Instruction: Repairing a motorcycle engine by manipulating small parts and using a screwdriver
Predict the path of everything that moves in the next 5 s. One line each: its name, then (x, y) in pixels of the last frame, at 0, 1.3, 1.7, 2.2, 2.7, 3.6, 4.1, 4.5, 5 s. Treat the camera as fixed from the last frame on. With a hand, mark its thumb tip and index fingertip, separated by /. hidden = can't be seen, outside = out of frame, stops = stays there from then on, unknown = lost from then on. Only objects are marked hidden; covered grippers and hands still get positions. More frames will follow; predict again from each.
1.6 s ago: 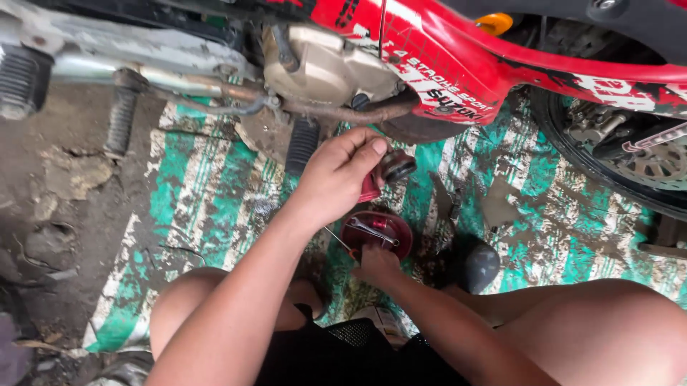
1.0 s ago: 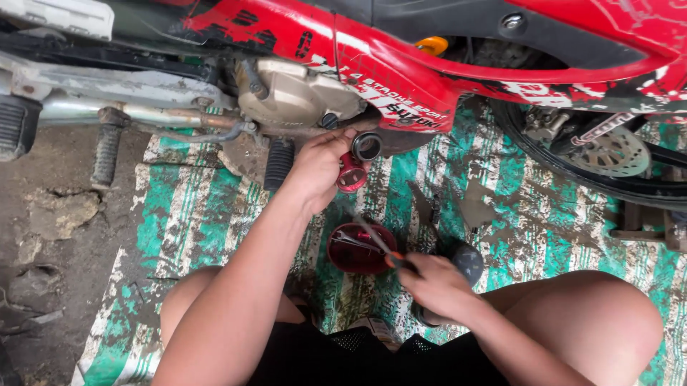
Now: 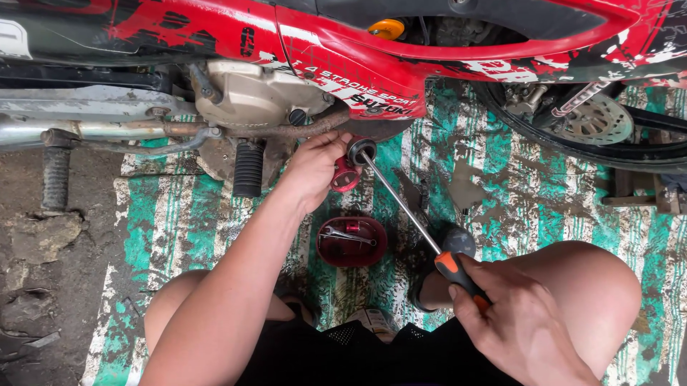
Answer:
orange and black screwdriver: (433, 244) (406, 214) (406, 208) (400, 205) (401, 201) (390, 203) stops
black round slider base: (362, 152) (383, 117) (386, 110) (385, 109) (388, 109) stops
red metal slider cap: (345, 176) (376, 147) (381, 142) (380, 141) (378, 149) (375, 167) (375, 163) (375, 162) (372, 152)
left hand: (345, 140)/(354, 138) (386, 125)/(389, 117) (391, 121)/(385, 115) (390, 119)/(381, 116) (389, 124)/(382, 126) (390, 140)/(396, 139) (395, 135)/(393, 140) (396, 135)/(390, 141) (383, 109)/(387, 118)
right hand: (463, 299)/(456, 262) (413, 241)/(409, 230) (412, 236)/(404, 229) (405, 232)/(394, 230) (409, 222)/(389, 216) (402, 204)/(379, 213) (395, 210)/(385, 209) (387, 224)/(384, 224) (399, 218)/(382, 219)

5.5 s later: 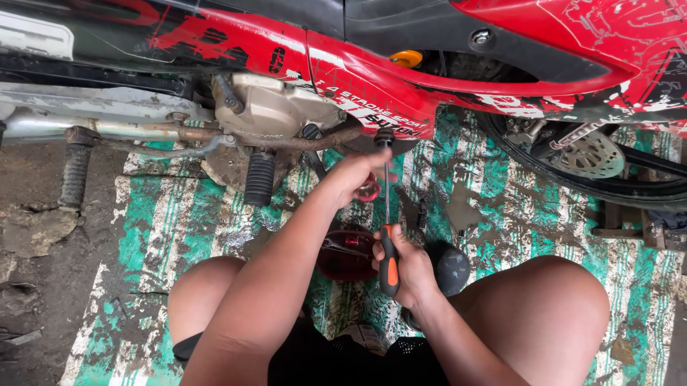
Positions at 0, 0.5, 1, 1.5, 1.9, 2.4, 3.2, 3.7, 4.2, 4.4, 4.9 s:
orange and black screwdriver: (388, 222) (386, 218) (388, 211) (387, 208) (387, 212) (385, 208) (385, 214) (385, 213) (415, 266) (414, 249) (400, 255)
red metal slider cap: (367, 190) (369, 196) (363, 227) (368, 244) (361, 232) (358, 232) (345, 218) (352, 179) (372, 156) (379, 150) (383, 148)
left hand: (386, 148)/(393, 165) (393, 173)/(389, 173) (393, 229)/(393, 219) (393, 231)/(394, 225) (398, 200)/(373, 207) (386, 229)/(387, 220) (380, 189)/(368, 191) (350, 136)/(370, 150) (364, 143)/(369, 153) (374, 139)/(374, 146) (379, 134)/(376, 144)
right hand: (402, 224)/(376, 237) (385, 236)/(373, 250) (382, 250)/(381, 253) (385, 253)/(381, 259) (386, 250)/(381, 255) (376, 241)/(375, 245) (385, 230)/(376, 240) (396, 224)/(376, 242) (444, 298)/(440, 291) (437, 275)/(442, 270) (418, 270)/(425, 266)

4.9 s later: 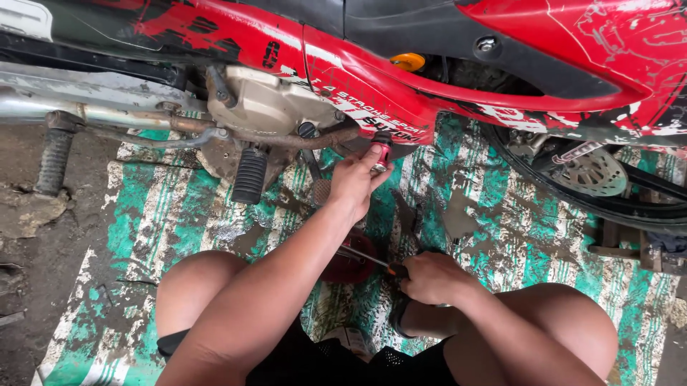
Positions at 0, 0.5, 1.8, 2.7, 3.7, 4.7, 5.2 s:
left hand: (376, 142)/(373, 151) (377, 142)/(380, 151) (394, 152)/(387, 152) (391, 147)/(381, 143) (393, 137)/(383, 142) (384, 139)/(391, 147) (380, 129)/(386, 142)
right hand: (406, 285)/(414, 280) (407, 287)/(414, 280) (418, 286)/(421, 288) (418, 285)/(426, 289) (414, 290)/(421, 283) (419, 288)/(424, 288) (419, 287)/(425, 288)

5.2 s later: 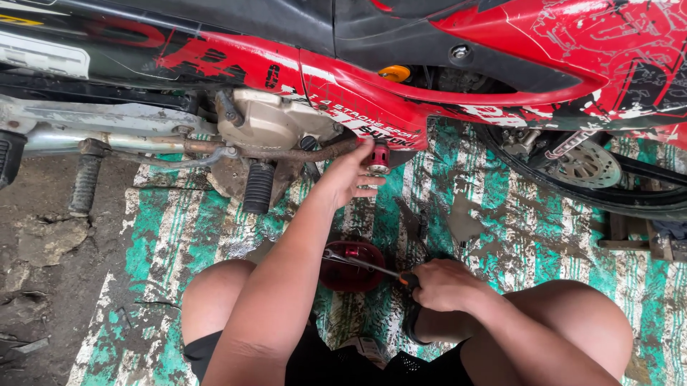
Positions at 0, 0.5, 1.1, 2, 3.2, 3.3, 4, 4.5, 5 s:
orange and black screwdriver: (395, 274) (401, 267) (379, 233) (377, 232) (412, 298) (414, 296) (437, 297) (417, 278) (414, 280)
left hand: (371, 143)/(378, 154) (372, 196)/(378, 196) (375, 181)/(379, 180) (377, 182)/(379, 179) (390, 145)/(394, 149) (391, 145)/(395, 150) (377, 219)/(371, 232) (334, 267)/(327, 266) (341, 263)/(336, 260)
right hand: (422, 292)/(428, 292) (406, 308)/(404, 303) (377, 258)/(371, 254) (376, 257)/(369, 256) (416, 329)/(408, 316) (418, 326)/(411, 313) (455, 321)/(459, 307) (433, 296)/(443, 294) (436, 297)/(440, 292)

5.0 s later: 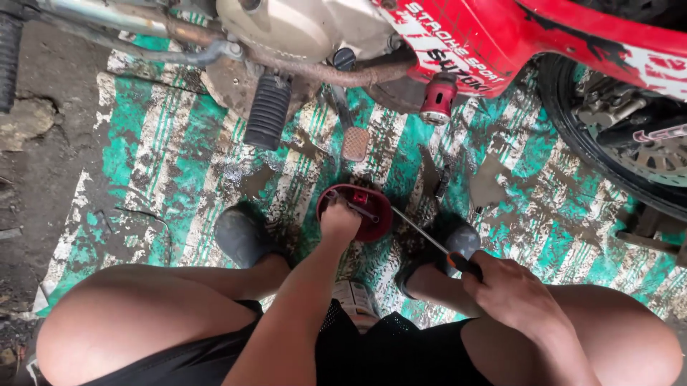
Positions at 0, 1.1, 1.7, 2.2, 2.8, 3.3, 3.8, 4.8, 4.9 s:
orange and black screwdriver: (445, 253) (303, 252) (328, 233) (401, 196) (376, 219) (408, 323) outside hidden hidden
red metal slider cap: (361, 197) (322, 241) hidden hidden (386, 246) (413, 249) (580, 338) hidden hidden
red plastic bowl with wrenches: (356, 212) (352, 216) (354, 148) stops
small white lidded bucket: (354, 301) (354, 301) (349, 291) (376, 271) (420, 238) (474, 260) stops
left hand: (352, 208)/(345, 203) (310, 229)/(305, 248) (320, 244)/(311, 247) (360, 221)/(354, 223) (393, 228)/(386, 249) (430, 230)/(430, 262) outside unknown
right hand: (470, 279)/(473, 272) (380, 215)/(403, 207) (373, 310)/(366, 293) (381, 262)/(380, 239) (453, 268)/(451, 255) outside outside unknown

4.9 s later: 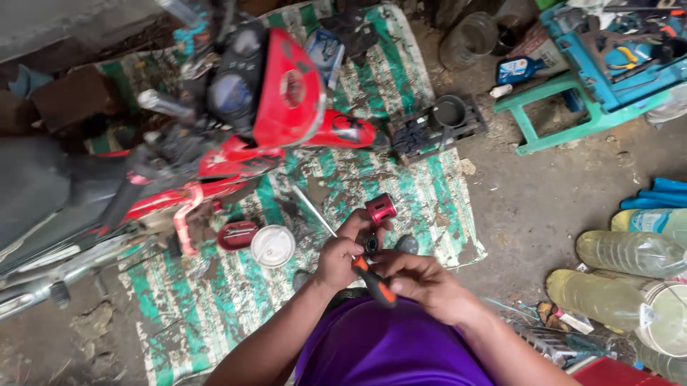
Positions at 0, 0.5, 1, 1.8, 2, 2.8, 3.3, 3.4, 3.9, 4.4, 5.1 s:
orange and black screwdriver: (348, 249) (521, 160) (530, 96) (569, 70) (530, 94) (502, 101) (483, 112) (479, 111) (483, 102) (493, 98) (498, 82)
red metal slider cap: (380, 208) (449, 147) (476, 113) (502, 77) (507, 74) (507, 81) (499, 79) (497, 81) (502, 81) (499, 76) (499, 60)
black round slider base: (368, 242) (439, 184) (465, 141) (493, 101) (500, 99) (492, 117) (486, 117) (482, 118) (490, 115) (488, 111) (489, 97)
left hand: (355, 251)/(379, 219) (438, 186)/(450, 162) (479, 151)/(470, 122) (500, 113)/(497, 85) (508, 110)/(502, 82) (501, 102)/(503, 90) (493, 102)/(494, 87) (492, 101)/(496, 87) (491, 101)/(498, 91) (491, 99)/(496, 84) (493, 92)/(496, 69)
right hand: (392, 286)/(382, 278) (535, 200)/(526, 193) (491, 142)/(494, 133) (526, 112)/(529, 101) (512, 122)/(509, 113) (502, 131)/(491, 132) (500, 128)/(492, 126) (495, 131)/(486, 128) (502, 120)/(496, 120) (498, 123)/(488, 118) (497, 114)/(485, 108)

